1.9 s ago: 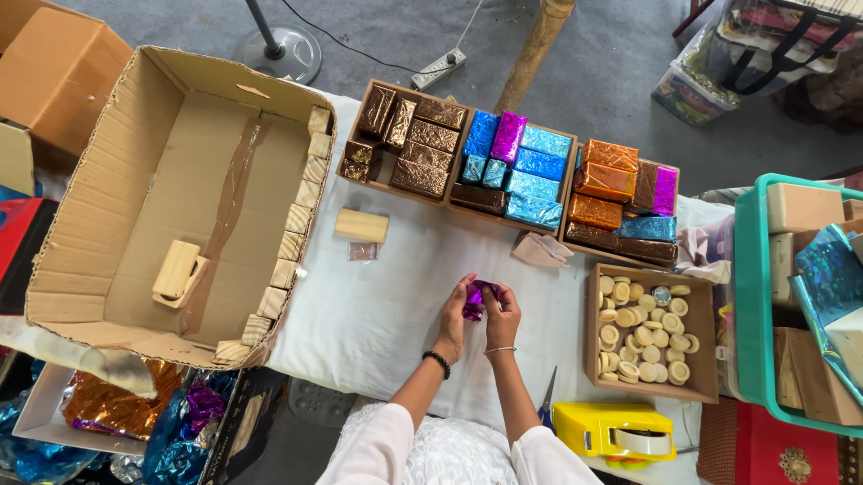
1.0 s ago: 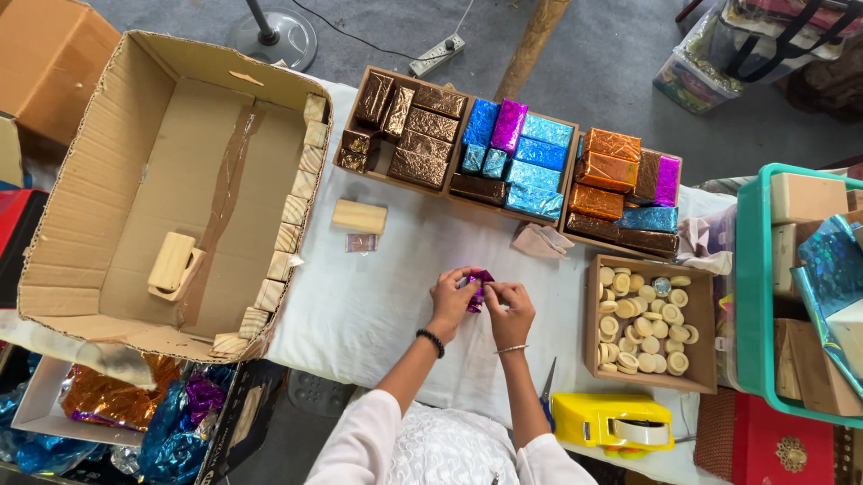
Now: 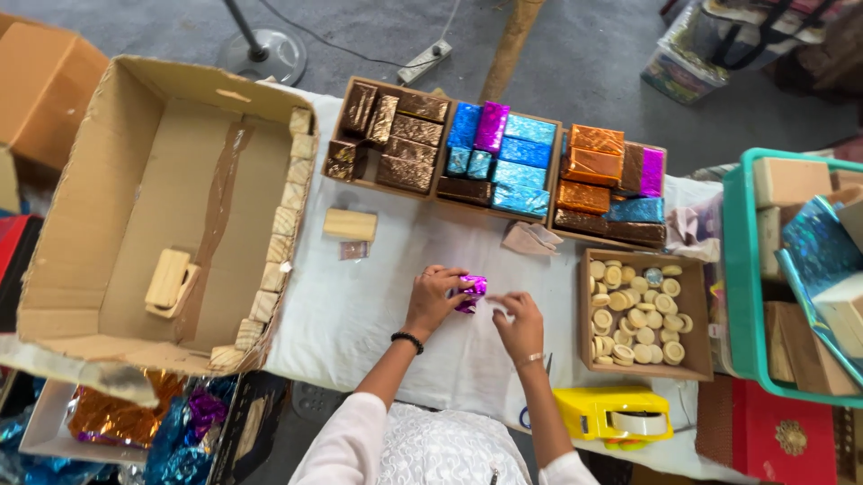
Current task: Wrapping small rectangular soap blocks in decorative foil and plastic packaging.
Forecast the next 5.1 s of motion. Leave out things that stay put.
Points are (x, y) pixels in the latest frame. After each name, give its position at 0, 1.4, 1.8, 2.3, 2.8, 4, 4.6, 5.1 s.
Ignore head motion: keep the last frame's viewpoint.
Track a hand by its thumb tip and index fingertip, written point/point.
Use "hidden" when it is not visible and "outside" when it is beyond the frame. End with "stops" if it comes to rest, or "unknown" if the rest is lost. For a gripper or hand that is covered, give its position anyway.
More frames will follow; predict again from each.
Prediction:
purple foil-wrapped block: (471, 292) (471, 289) (465, 289) (465, 285) (465, 288) (452, 287) (449, 287) (437, 316)
left hand: (468, 296)/(470, 284) (466, 296)/(468, 280) (464, 299)/(465, 285) (465, 296)/(465, 285) (464, 299)/(462, 266) (431, 303)/(451, 260) (431, 306)/(435, 273) (438, 333)/(433, 313)
right hand: (494, 313)/(491, 295) (562, 420)/(561, 421) (498, 368)/(500, 363) (471, 288)/(479, 274) (468, 299)/(506, 283) (466, 322)/(467, 311) (458, 304)/(471, 288) (495, 290)/(491, 283)

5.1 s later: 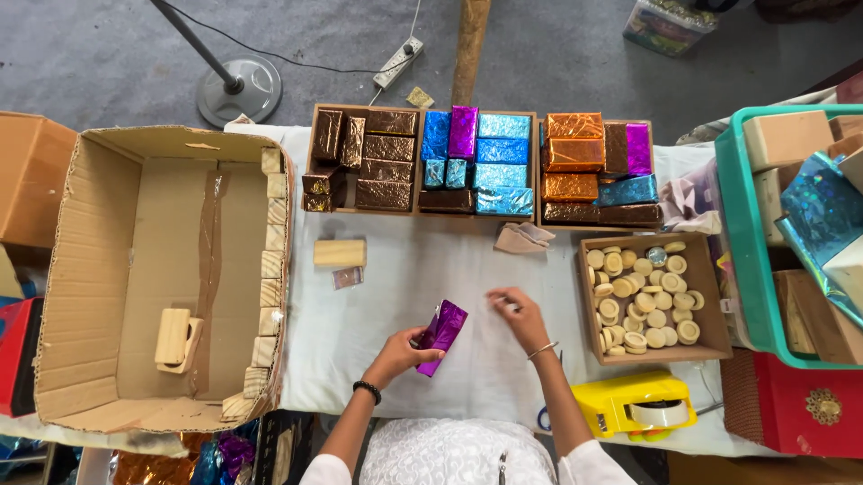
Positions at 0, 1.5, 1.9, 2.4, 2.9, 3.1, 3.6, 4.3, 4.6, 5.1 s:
purple foil-wrapped block: (440, 337) (479, 332) (484, 321) (488, 304) stops
left hand: (442, 355)/(437, 334) (476, 352)/(456, 317) (471, 326)/(481, 302) (482, 322)/(482, 301) (496, 312)/(488, 282) (489, 324)/(473, 263) (494, 296)/(494, 283) (457, 285)/(472, 276) (469, 286)/(483, 279) (473, 287)/(482, 278)
right hand: (495, 303)/(491, 296) (473, 338)/(509, 306) (484, 331)/(500, 280) (482, 313)/(496, 272) (485, 311)/(492, 282) (489, 304)/(492, 286) (494, 297)/(493, 288) stops

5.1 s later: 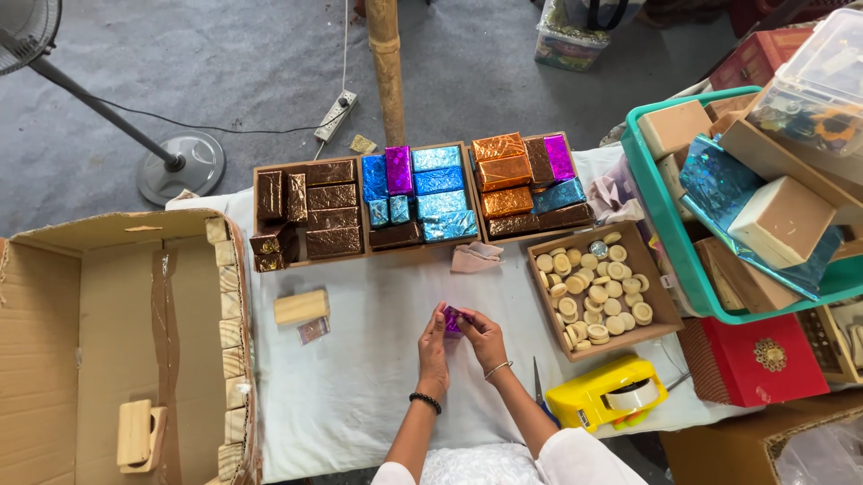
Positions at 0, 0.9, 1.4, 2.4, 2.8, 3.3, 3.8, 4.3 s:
left hand: (437, 314)/(446, 303) (450, 316)/(450, 312) (450, 316)/(454, 313) (454, 316)/(452, 311) (455, 319)/(451, 313) (462, 340)/(456, 318) (462, 341)/(456, 323) (465, 344)/(458, 327)
right hand: (459, 319)/(457, 310) (462, 325)/(465, 317) (459, 324)/(463, 319) (467, 338)/(462, 323) (468, 323)/(463, 310) (469, 324)/(463, 315) (503, 349)/(489, 334) (597, 423)/(613, 425)

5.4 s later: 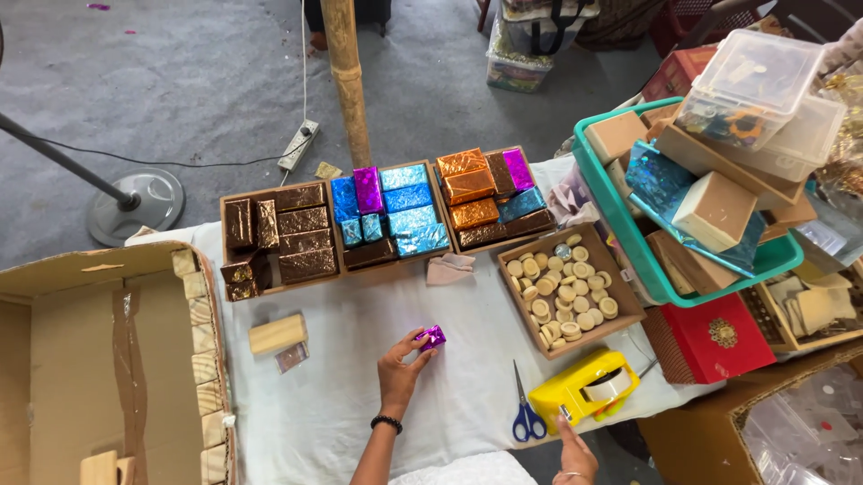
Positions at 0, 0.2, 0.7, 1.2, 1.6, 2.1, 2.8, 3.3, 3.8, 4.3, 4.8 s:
purple foil-wrapped block: (430, 338) (431, 338) (434, 337) (434, 337) (432, 343) (433, 340) (434, 344) (429, 334) (431, 334) (411, 347) (421, 354)
left hand: (435, 350)/(427, 335) (435, 351)/(427, 334) (439, 349)/(431, 332) (439, 350)/(430, 332) (434, 349)/(427, 331) (437, 353)/(430, 338) (442, 360)/(428, 340) (435, 346)/(417, 322) (435, 346)/(417, 323) (382, 385)/(398, 369) (415, 363)/(419, 334)
right hand: (559, 416)/(563, 424) (559, 417)/(562, 423) (557, 416)/(562, 423) (560, 418)/(564, 420) (540, 451)/(547, 449) (460, 355)/(460, 348) (441, 345)/(450, 324) (440, 333)/(438, 352) (438, 337)/(443, 354) (468, 334)/(459, 340) (460, 352)/(462, 353)

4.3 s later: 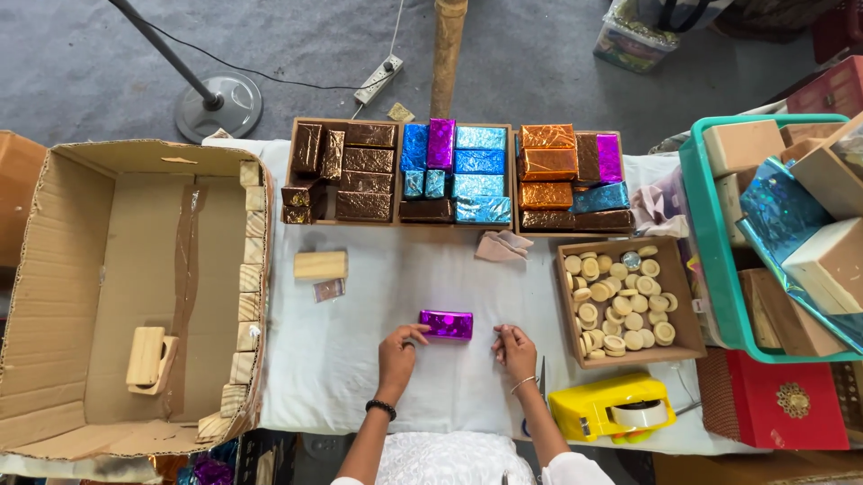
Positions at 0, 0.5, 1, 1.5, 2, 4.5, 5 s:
purple foil-wrapped block: (446, 325) (454, 333) (476, 160) (477, 159) (470, 166) hidden hidden
left hand: (410, 353)/(429, 342) (446, 340)/(457, 313) (488, 173)/(460, 145) (489, 180)/(481, 151) (486, 204)/(496, 177) outside (253, 484)/outside
right hand: (506, 326)/(495, 329) (494, 342)/(495, 343) (485, 344)/(488, 343) (493, 357)/(495, 357) (505, 350)/(508, 347) unknown

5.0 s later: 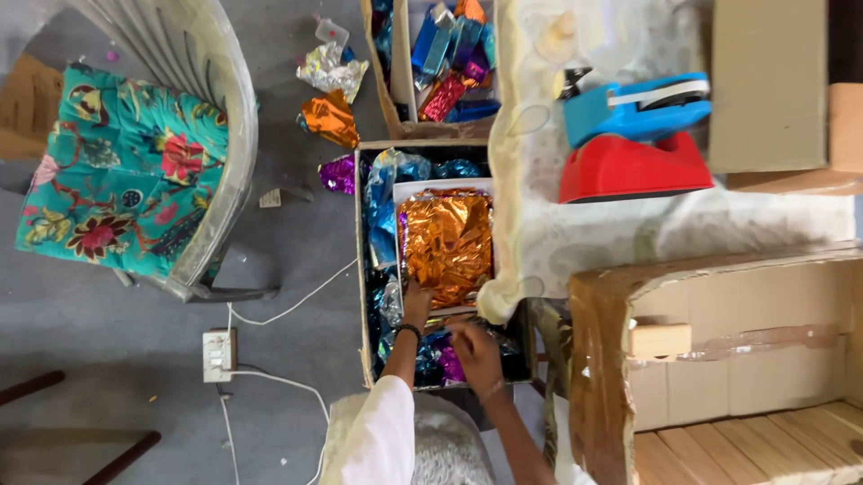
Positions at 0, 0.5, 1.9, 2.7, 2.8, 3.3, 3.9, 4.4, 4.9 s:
orange foil sheet with silver back: (448, 245) (452, 247) (447, 267) (466, 287) (466, 291) (421, 400) (438, 396) (464, 425) (500, 465)
left hand: (435, 291)/(427, 282) (450, 307)/(451, 299) (425, 287)/(425, 270) (442, 308)/(425, 296) (434, 306)/(425, 298) (425, 294)/(444, 274) (443, 273)/(459, 250) (455, 380)/(481, 346) outside
right hand: (459, 338)/(454, 330) (428, 290)/(428, 280) (462, 358)/(462, 346) (495, 370)/(490, 356) (501, 376)/(495, 362) (533, 442)/(524, 425) (535, 466)/(513, 422) outside/(533, 440) outside

